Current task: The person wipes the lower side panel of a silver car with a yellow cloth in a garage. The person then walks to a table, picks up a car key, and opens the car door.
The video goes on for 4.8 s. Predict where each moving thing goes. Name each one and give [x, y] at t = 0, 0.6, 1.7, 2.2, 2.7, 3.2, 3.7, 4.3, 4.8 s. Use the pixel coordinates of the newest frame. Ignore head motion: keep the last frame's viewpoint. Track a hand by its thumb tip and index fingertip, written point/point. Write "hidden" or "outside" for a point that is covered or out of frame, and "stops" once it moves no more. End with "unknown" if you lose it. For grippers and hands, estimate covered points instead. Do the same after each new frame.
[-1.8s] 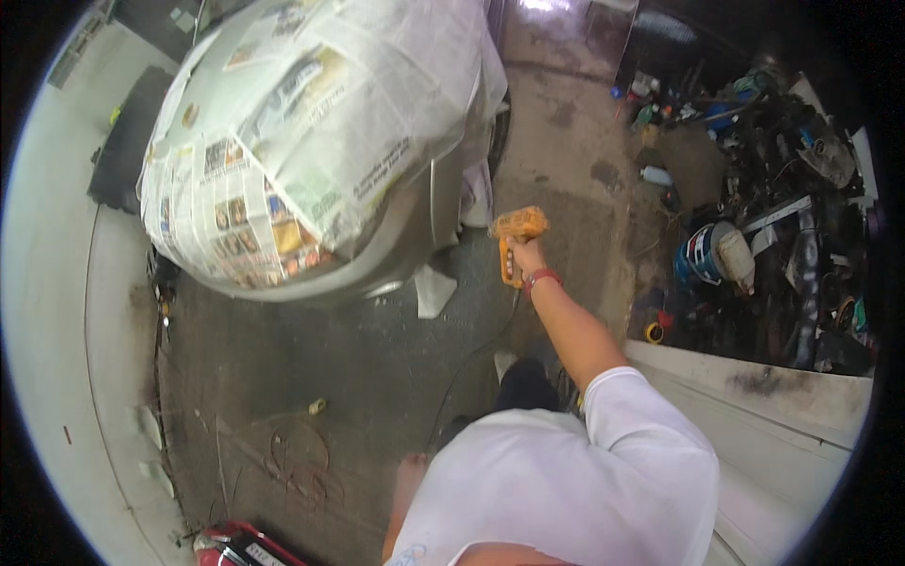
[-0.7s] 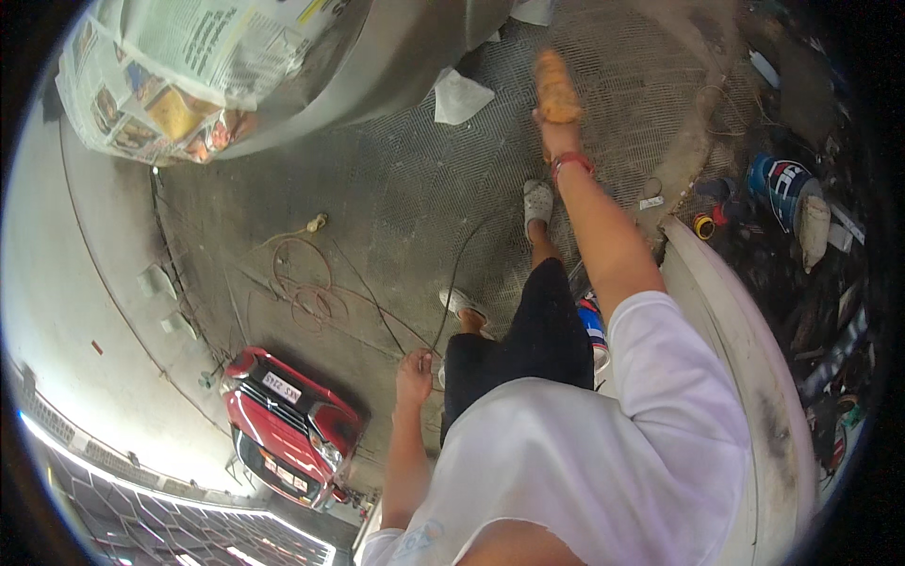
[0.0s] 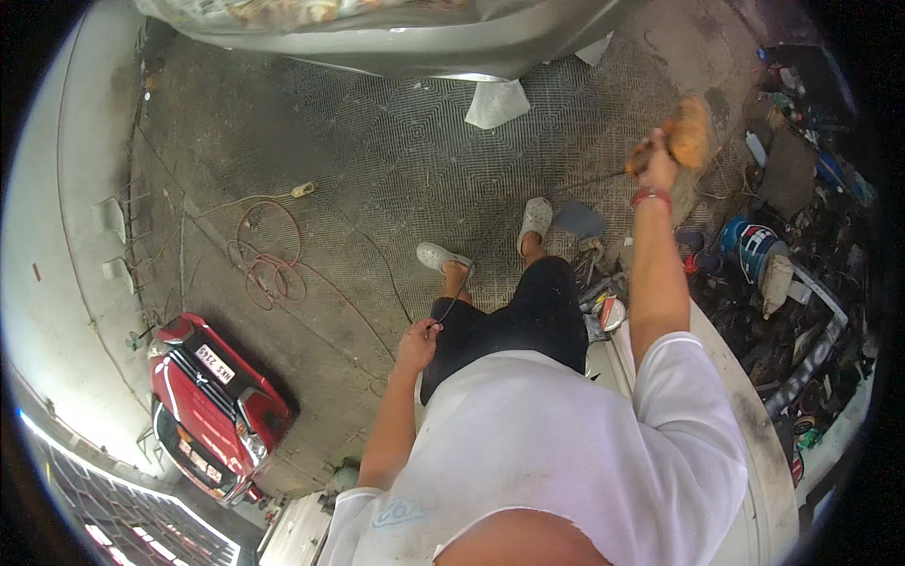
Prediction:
orange heat gun: [689, 134] [351, 152] [714, 118] [394, 152] [474, 180] [252, 113] [286, 143] [278, 143] [145, 93]
black power cord: [452, 303] [359, 327] [382, 309] [295, 305] [251, 320] [191, 302] [159, 247] [94, 217] [66, 215]
yellow extension cord with socket: [303, 190] [303, 190] [303, 190] [303, 190] [303, 190] [303, 190] [303, 190] [114, 243] [95, 216]
left hand: [437, 327]/[435, 326] [358, 354]/[360, 353] [376, 312]/[376, 308] [293, 324]/[294, 322] [249, 327]/[249, 324] [189, 313]/[190, 311] [159, 254]/[161, 252] [90, 225]/[92, 223] [60, 231]/[63, 228]
right hand: [656, 130]/[652, 136] [343, 186]/[357, 167] [684, 120]/[679, 121] [398, 187]/[408, 168] [445, 189]/[476, 189] [252, 139]/[258, 127] [274, 162]/[290, 154] [266, 140]/[280, 141] [144, 101]/[150, 96]

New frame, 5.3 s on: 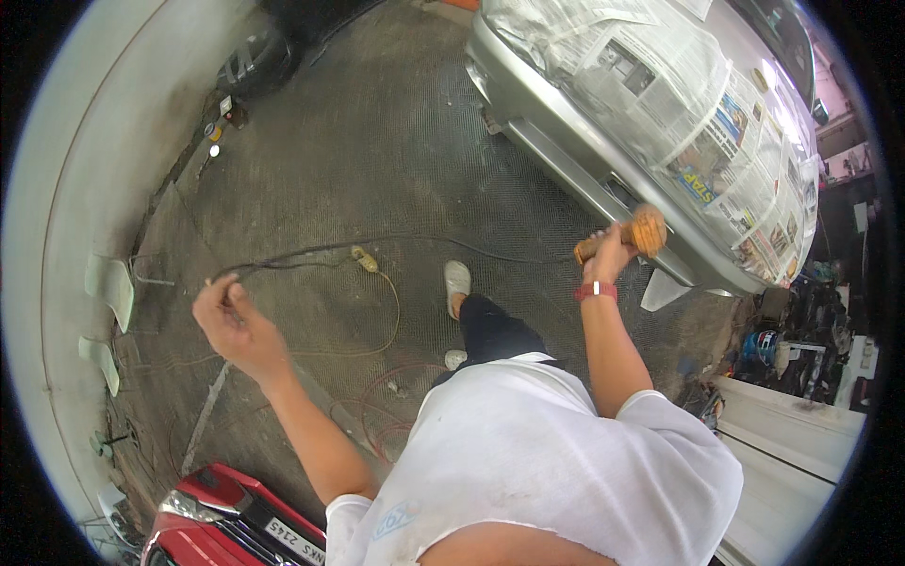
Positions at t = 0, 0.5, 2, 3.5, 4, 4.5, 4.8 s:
orange heat gun: [643, 231] [484, 65] [427, 5] [420, 42] [431, 40] [428, 85] [426, 33]
black power cord: [276, 259] [271, 180] [276, 108] [317, 22] [305, 36] [335, 56] [308, 46]
yellow extension cord with socket: [365, 259] [344, 197] hidden hidden hidden [355, 78] hidden
left hand: [233, 283]/[230, 278] [239, 203]/[236, 208] [250, 112]/[248, 120] [311, 13]/[307, 18] [295, 27]/[292, 31] [315, 39]/[313, 42] [302, 38]/[299, 42]
right hand: [612, 217]/[623, 224] [458, 72]/[481, 74] [409, 9]/[413, 12] [409, 36]/[415, 45] [417, 41]/[428, 47] [414, 88]/[429, 89] [418, 42]/[430, 40]

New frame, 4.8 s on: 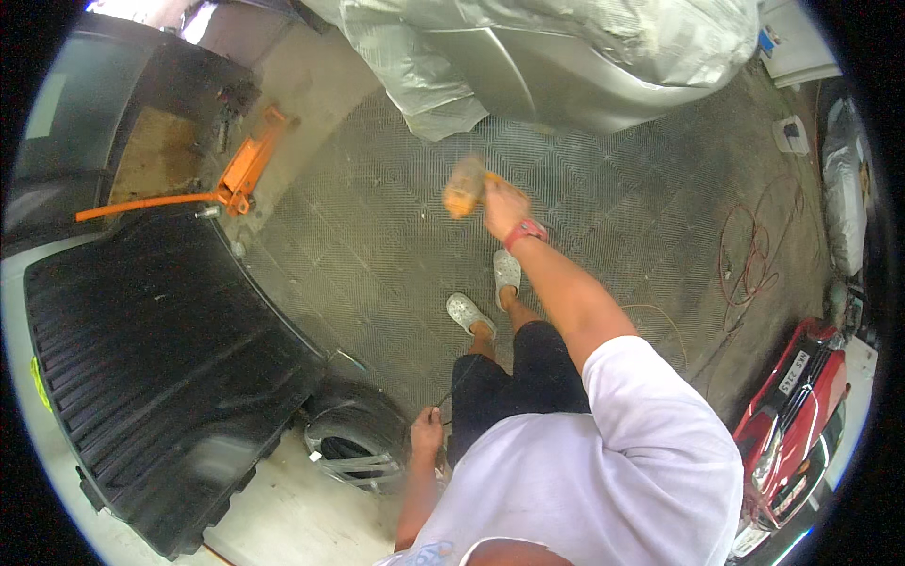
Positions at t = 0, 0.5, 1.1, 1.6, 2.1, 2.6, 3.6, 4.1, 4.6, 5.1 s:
orange heat gun: [465, 187] [474, 165] [663, 213] [614, 173] [673, 187] [515, 183] [764, 171] [617, 206] [572, 192] [471, 180]
black power cord: [450, 393] [417, 385] [427, 327] [448, 330] [493, 266] [370, 316] [538, 248] [423, 325] [409, 340] [389, 352]
left hand: [437, 408]/[434, 409] [406, 387]/[408, 388] [407, 367]/[409, 366] [437, 362]/[428, 360] [399, 353]/[401, 355] [344, 339]/[352, 345] [417, 327]/[419, 330] [404, 346]/[403, 350] [385, 369]/[383, 371] [366, 377]/[366, 378]
right hand: [494, 202]/[490, 182] [500, 207]/[504, 171] [624, 237]/[632, 226] [601, 220]/[601, 197] [635, 204]/[642, 195] [497, 215]/[503, 208] [746, 175]/[743, 175] [595, 224]/[607, 209] [555, 195]/[561, 195] [464, 195]/[478, 188]

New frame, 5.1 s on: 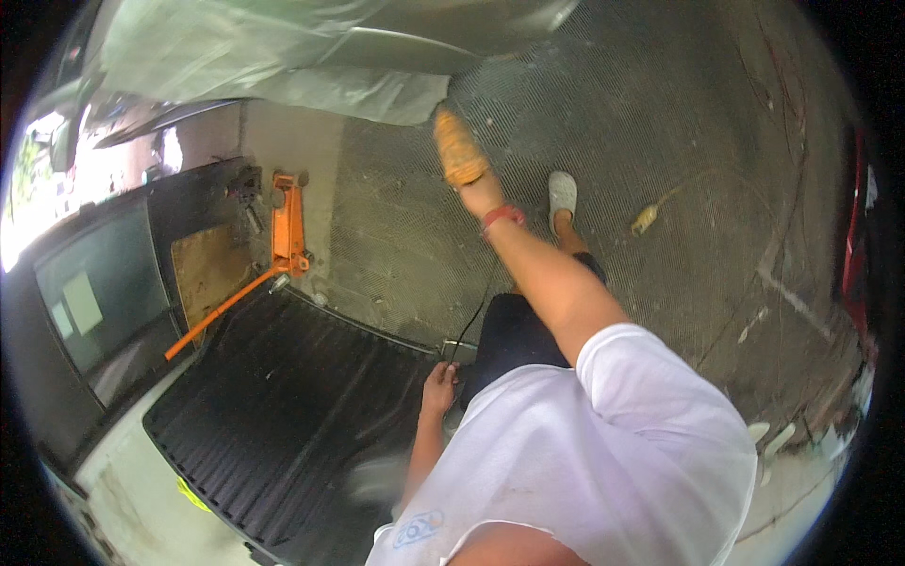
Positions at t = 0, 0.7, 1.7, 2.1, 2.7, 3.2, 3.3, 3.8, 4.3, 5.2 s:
orange heat gun: [457, 147] [648, 184] [454, 241] [494, 259] [476, 78] [562, 128] [544, 147] [716, 5] hidden hidden
black power cord: [464, 333] [462, 313] [384, 310] [390, 313] [404, 284] [429, 254] [439, 239] [546, 147] [632, 77] [728, 76]
left hand: [450, 364]/[452, 364] [452, 337]/[454, 336] [376, 339]/[384, 337] [383, 331]/[389, 332] [389, 327]/[391, 329] [418, 286]/[418, 286] [425, 272]/[426, 275] [494, 188]/[490, 193] [547, 125]/[538, 133] [744, 95]/[732, 107]
right hand: [457, 165]/[469, 149] [602, 173]/[611, 171] [425, 258]/[444, 240] [444, 251]/[475, 241] [436, 123]/[448, 101] [564, 165]/[575, 143] [562, 178]/[567, 154] [724, 45]/[716, 25] unknown

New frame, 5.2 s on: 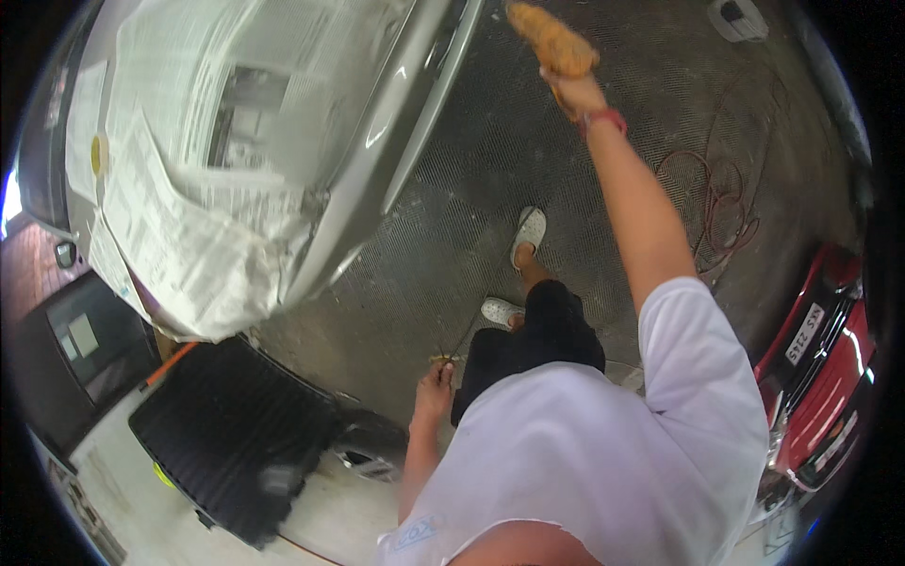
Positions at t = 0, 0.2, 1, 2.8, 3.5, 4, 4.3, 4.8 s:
orange heat gun: [552, 41] [493, 168] [433, 268] [299, 368] [485, 172] [484, 172] outside hidden
black power cord: [464, 333] [458, 363] [495, 405] [490, 399] [503, 339] [520, 262] [548, 129] outside
yellow extension cord with socket: [441, 358] [441, 358] [441, 358] [441, 358] [441, 358] [441, 358] [441, 358] [491, 265]
left hand: [449, 366]/[446, 365] [457, 395]/[455, 394] [490, 437]/[490, 438] [509, 428]/[511, 423] [505, 381]/[503, 377] [516, 287]/[509, 285] [527, 213]/[524, 217] [547, 55]/[545, 64]
right hand: [537, 65]/[545, 54] [492, 201]/[494, 175] [440, 280]/[440, 261] [328, 371]/[308, 359] [492, 230]/[494, 196] [532, 196]/[506, 174] outside unknown

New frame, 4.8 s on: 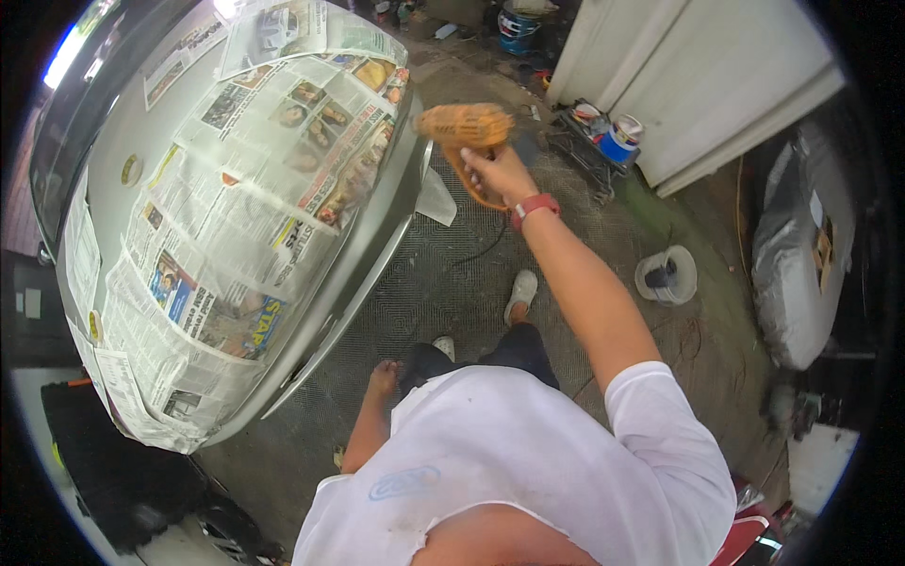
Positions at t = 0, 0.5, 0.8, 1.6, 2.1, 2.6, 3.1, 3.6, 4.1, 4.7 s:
orange heat gun: [465, 129] [482, 197] [480, 237] [459, 122] [477, 91] [426, 16] [427, 14] [442, 75] [460, 104] [448, 124]
black power cord: [474, 256] [475, 371] [523, 349] [563, 234] [561, 213] [558, 203] [565, 219] [563, 236] [556, 248] [546, 220]
yellow extension cord with socket: [339, 456] [387, 391] [423, 355] [471, 243] [461, 402] stops
left hand: [397, 367]/[398, 368] [481, 406]/[476, 413] [529, 374]/[529, 383] [583, 247]/[581, 254] [582, 226]/[580, 236] [581, 212]/[579, 222] [589, 228]/[587, 239] [594, 239]/[592, 254] [590, 246]/[586, 256] [573, 216]/[573, 223]
right hand: [465, 153]/[467, 150] [485, 215]/[483, 203] [496, 243]/[488, 236] [468, 126]/[464, 127] [497, 87]/[484, 90] [433, 28]/[433, 31] [448, 20]/[441, 29] [443, 75]/[444, 81] [479, 103]/[467, 109] [455, 131]/[454, 134]

